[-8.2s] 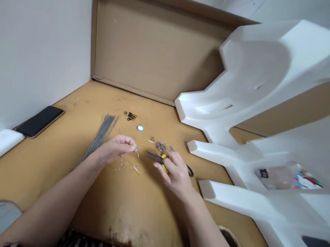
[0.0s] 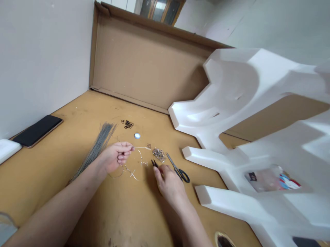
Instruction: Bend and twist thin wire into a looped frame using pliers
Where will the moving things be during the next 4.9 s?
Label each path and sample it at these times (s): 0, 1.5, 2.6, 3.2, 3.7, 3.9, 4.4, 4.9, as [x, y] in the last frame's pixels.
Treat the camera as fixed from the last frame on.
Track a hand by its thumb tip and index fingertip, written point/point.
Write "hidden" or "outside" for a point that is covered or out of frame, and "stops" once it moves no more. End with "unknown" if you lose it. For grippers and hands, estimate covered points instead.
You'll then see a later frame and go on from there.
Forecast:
yellow-handled needle-nose pliers: [156, 166] [159, 189] stops
thin looped wire frame: [129, 165] [136, 175] [130, 169] [132, 171] stops
left hand: [132, 148]/[130, 149] [143, 162]/[138, 166] [137, 151]/[133, 152] [139, 156]/[135, 156] [138, 157]/[135, 158] [138, 158]/[135, 158] [139, 158]/[136, 160] [137, 156]/[134, 158]
right hand: [155, 166]/[155, 174] [149, 151]/[150, 158] [141, 162]/[140, 163] [137, 159]/[139, 163] [137, 157]/[138, 163] [137, 160]/[138, 163] [138, 159]/[139, 161] [148, 151]/[150, 157]

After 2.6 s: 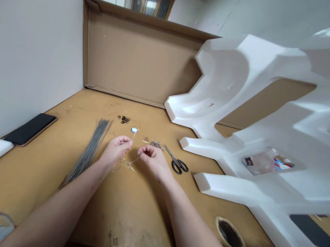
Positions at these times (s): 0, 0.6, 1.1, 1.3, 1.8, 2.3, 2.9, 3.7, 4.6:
left hand: [135, 142]/[130, 143] [137, 147]/[133, 148] [136, 149]/[133, 150] [136, 150]/[133, 150] [137, 150]/[134, 152] [135, 148]/[132, 150] [134, 149]/[130, 152] [136, 154]/[133, 156] [137, 154]/[134, 155]
right hand: [139, 153]/[138, 155] [135, 150]/[138, 154] [135, 148]/[136, 154] [135, 151]/[136, 154] [136, 150]/[138, 153] [146, 141]/[148, 148] [145, 145]/[146, 149] [140, 158]/[142, 161] [141, 149]/[146, 152]

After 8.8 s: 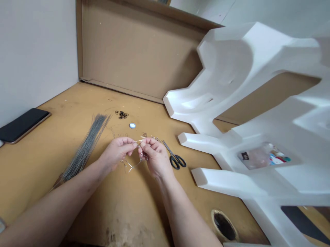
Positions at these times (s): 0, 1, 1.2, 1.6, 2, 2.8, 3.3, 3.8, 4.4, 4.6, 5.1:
right hand: [139, 141]/[143, 144] [138, 145]/[141, 140] [137, 147]/[141, 140] [137, 147]/[140, 141] [140, 146]/[139, 141] [141, 145]/[140, 137] [144, 144]/[143, 139] [144, 142]/[142, 139] [141, 141]/[143, 146] stops

